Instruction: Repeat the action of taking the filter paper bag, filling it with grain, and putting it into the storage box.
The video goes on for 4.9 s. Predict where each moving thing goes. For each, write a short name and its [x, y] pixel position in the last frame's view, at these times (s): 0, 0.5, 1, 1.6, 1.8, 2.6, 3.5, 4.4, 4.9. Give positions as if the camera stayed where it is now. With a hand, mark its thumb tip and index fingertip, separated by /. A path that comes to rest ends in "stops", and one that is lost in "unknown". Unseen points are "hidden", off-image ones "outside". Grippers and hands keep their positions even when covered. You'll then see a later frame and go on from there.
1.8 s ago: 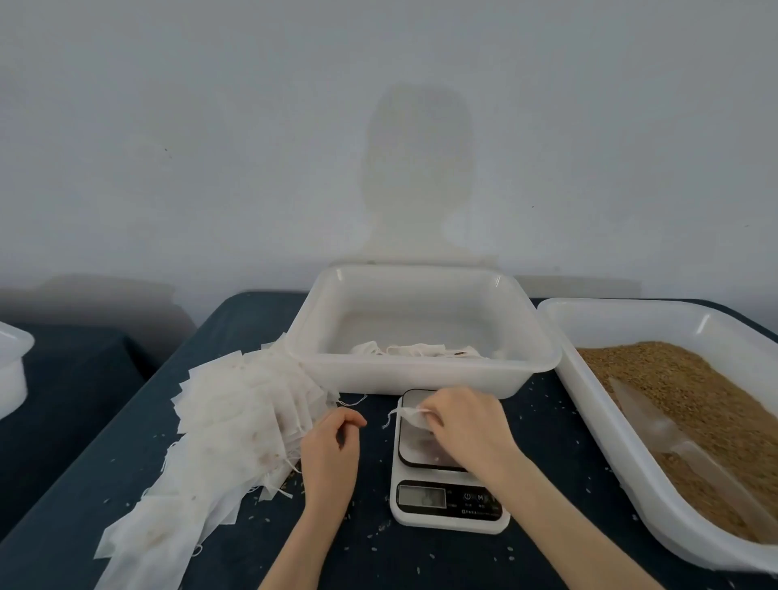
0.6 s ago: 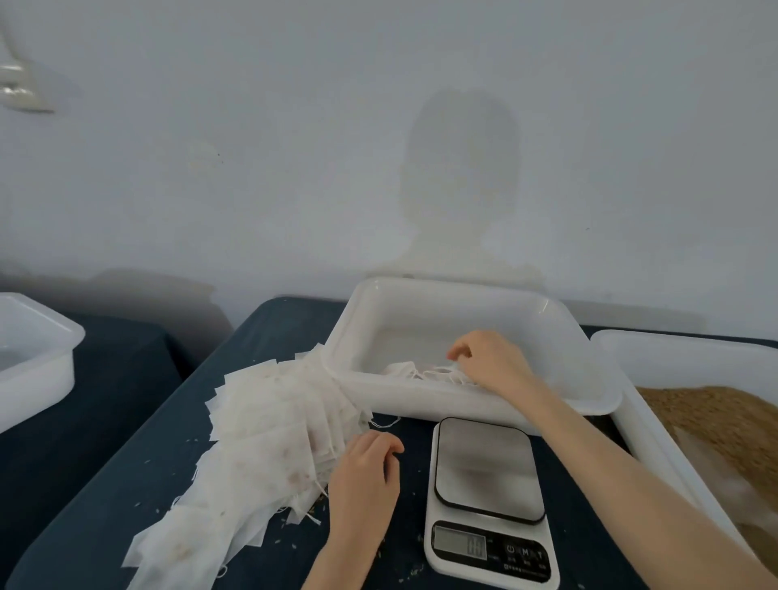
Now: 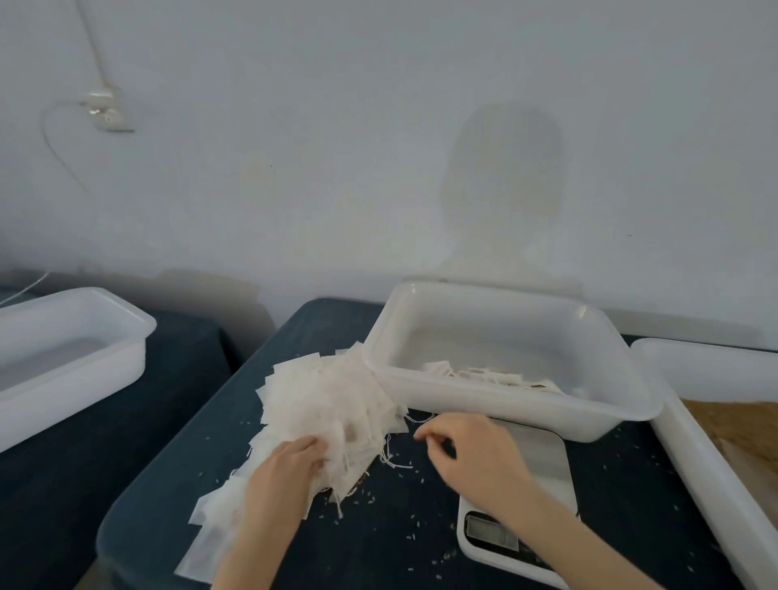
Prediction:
white filter paper bag: [310, 448] [382, 456] [418, 458] [441, 483] [464, 490] [464, 477] [555, 459] [627, 467] [618, 479]
clear plastic scoop: [760, 478] [760, 478] [760, 478] [760, 478] [760, 478] [760, 478] [760, 478] outside outside
left hand: [316, 450]/[330, 433] [359, 451]/[379, 453] [386, 441]/[396, 436] [470, 483]/[442, 402] [486, 540]/[462, 416] [471, 490]/[465, 430] [566, 489]/[549, 461] [653, 503]/[615, 464] [638, 514]/[600, 478]
right hand: [427, 432]/[411, 432] [379, 436]/[368, 450] [436, 451]/[419, 456] [451, 464]/[477, 494] [455, 458]/[465, 490] [478, 469]/[473, 472] [589, 447]/[576, 448] outside outside

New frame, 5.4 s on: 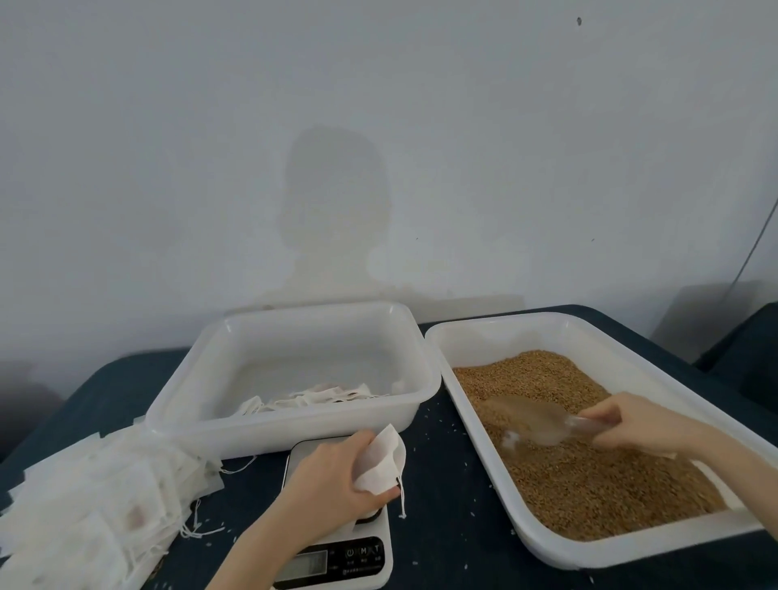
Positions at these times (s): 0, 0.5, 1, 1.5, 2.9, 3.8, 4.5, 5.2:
white filter paper bag: [378, 467] [375, 465] [364, 464] [363, 468] [325, 455] [359, 458] [344, 434] [331, 470]
clear plastic scoop: [565, 423] [569, 403] [495, 439] [480, 445] [393, 403] [319, 384] [432, 380] [537, 456]
left hand: [398, 486]/[382, 459] [394, 485]/[382, 447] [387, 490]/[370, 446] [382, 488]/[364, 438] [360, 459]/[334, 405] [384, 430]/[359, 406] [349, 409]/[354, 410] [274, 483]/[303, 454]
right hand: [595, 449]/[569, 435] [598, 428]/[575, 406] [523, 455]/[490, 432] [507, 462]/[476, 437] [426, 399]/[402, 387] [344, 314]/[339, 340] [462, 370]/[450, 347] [536, 449]/[558, 455]

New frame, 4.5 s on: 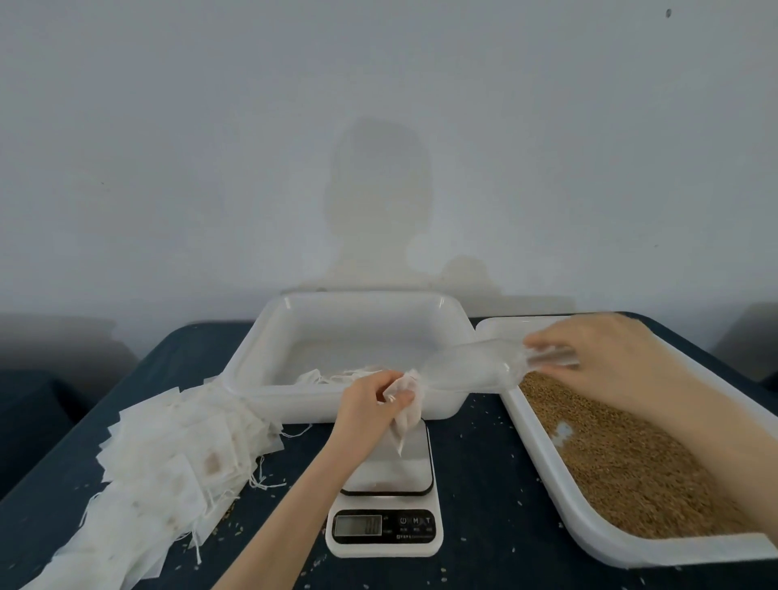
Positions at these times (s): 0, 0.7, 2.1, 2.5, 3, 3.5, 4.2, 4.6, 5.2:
white filter paper bag: [404, 411] [387, 444] [375, 445] [381, 431] [341, 347] [313, 379] hidden hidden hidden
white filter paper bag: hidden hidden [163, 498] [163, 498] [163, 498] [163, 498] [161, 494] [234, 463] [323, 460]
clear plastic scoop: [517, 361] [603, 451] [583, 447] stops
left hand: [409, 389]/[414, 389] [333, 449]/[362, 425] [287, 463]/[308, 456] [292, 462]/[314, 458] [292, 459]/[316, 454] [281, 463]/[291, 447] [193, 479]/[182, 472] [241, 457]/[235, 438] [347, 483]/[315, 398]
right hand: [528, 361]/[515, 338] [589, 449]/[612, 457] [361, 463]/[349, 426] [380, 402]/[356, 398] [343, 336]/[331, 336] [331, 369]/[309, 364] [280, 483]/[262, 488] [237, 486]/[233, 450] [308, 471]/[336, 494]

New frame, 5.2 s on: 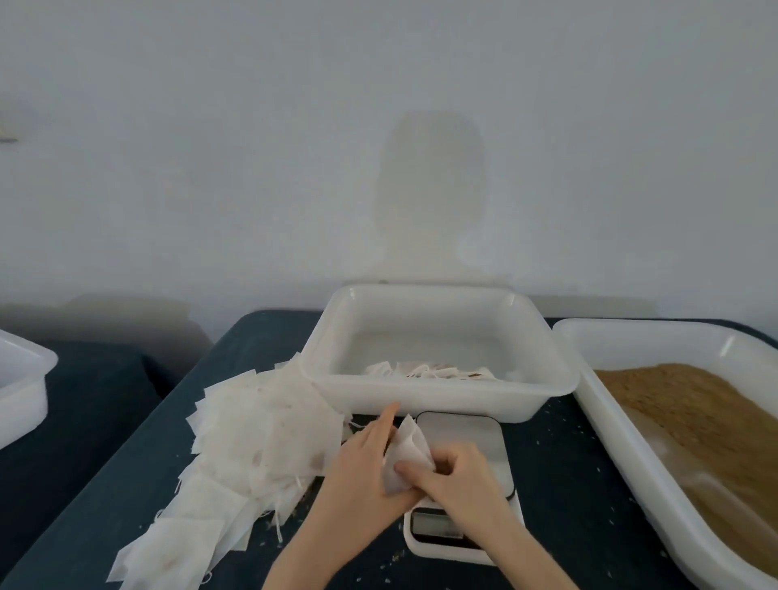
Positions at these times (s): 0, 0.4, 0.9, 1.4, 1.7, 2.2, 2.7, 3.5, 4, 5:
white filter paper bag: [407, 455] [438, 453] [472, 466] [481, 466] [480, 465] [485, 448] [484, 441] [543, 430] [541, 432] [530, 432]
clear plastic scoop: [693, 474] [693, 474] [693, 474] [693, 474] [693, 474] [693, 474] [693, 474] [713, 477] [757, 450] [748, 430]
left hand: [433, 481]/[398, 391] [459, 471]/[446, 401] [483, 482]/[475, 411] [499, 491]/[491, 423] [496, 486]/[486, 429] [499, 473]/[483, 433] [491, 467]/[487, 441] [548, 449]/[536, 421] [554, 450]/[528, 428] [546, 452]/[521, 429]
right hand: [392, 465]/[422, 492] [446, 463]/[458, 445] [483, 452]/[485, 481] [488, 455]/[491, 489] [494, 474]/[503, 487] [497, 455]/[515, 472] [501, 440]/[493, 448] [697, 497]/[731, 501] [766, 455]/[776, 452] [761, 460]/[755, 444]

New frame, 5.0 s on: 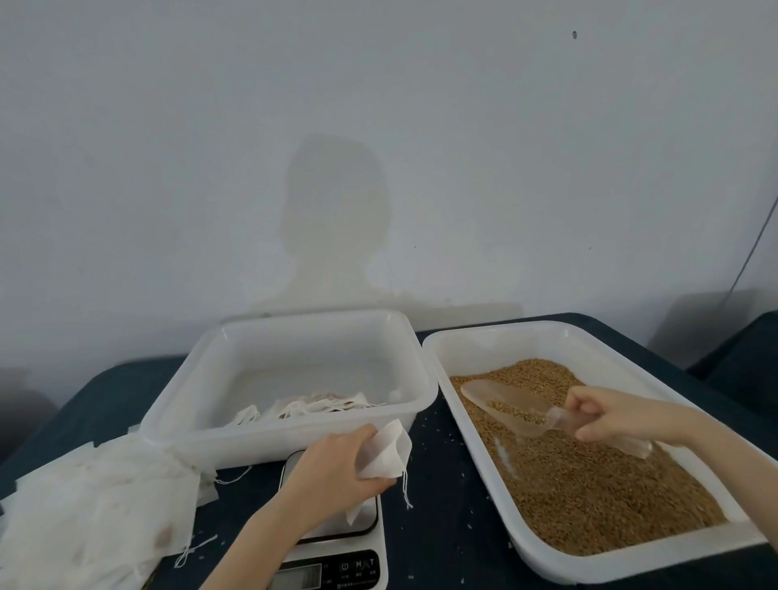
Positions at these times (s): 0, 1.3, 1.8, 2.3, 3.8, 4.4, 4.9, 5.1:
white filter paper bag: [382, 456] [334, 480] [330, 476] [349, 468] [331, 452] [321, 486] stops
clear plastic scoop: [553, 417] [421, 449] [403, 426] [374, 373] [495, 383] [534, 457] [485, 478] [485, 478]
left hand: [397, 474]/[376, 455] [366, 497]/[354, 440] [369, 481]/[353, 431] [380, 452]/[359, 432] [352, 451]/[343, 428] [308, 490]/[302, 451] [240, 481]/[252, 473] [238, 484]/[250, 478]
right hand: [573, 439]/[569, 426] [448, 456]/[434, 445] [427, 423]/[409, 410] [408, 332]/[372, 341] [531, 384]/[507, 364] [535, 462]/[550, 461] [462, 402]/[457, 396] [379, 442]/[377, 445]

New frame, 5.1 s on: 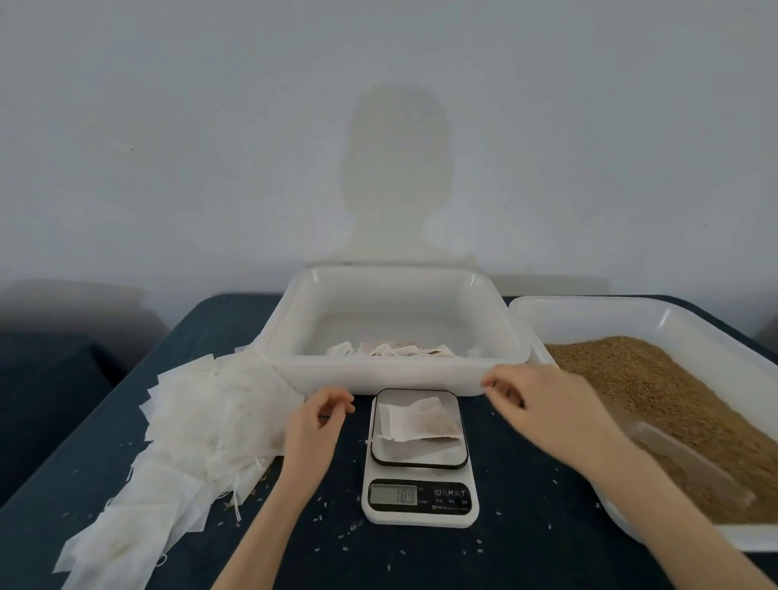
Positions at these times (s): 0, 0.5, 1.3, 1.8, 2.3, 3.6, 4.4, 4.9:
white filter paper bag: [418, 421] [391, 420] [398, 398] [433, 378] [472, 391] [472, 406] [459, 414] [463, 411]
clear plastic scoop: [638, 432] [638, 432] [638, 432] [638, 432] [651, 429] [686, 400] [580, 383] [568, 366]
left hand: [340, 407]/[353, 403] [351, 418]/[366, 414] [426, 422]/[410, 379] [444, 395]/[445, 364] [483, 411]/[478, 382] [486, 427]/[481, 397] [477, 434]/[465, 401] [486, 423]/[457, 388]
right hand: [485, 387]/[480, 390] [372, 409]/[401, 413] [407, 372]/[415, 387] [510, 340]/[513, 358] [631, 438]/[637, 409] [695, 430]/[686, 413] [583, 400]/[563, 375] [563, 372]/[534, 358]

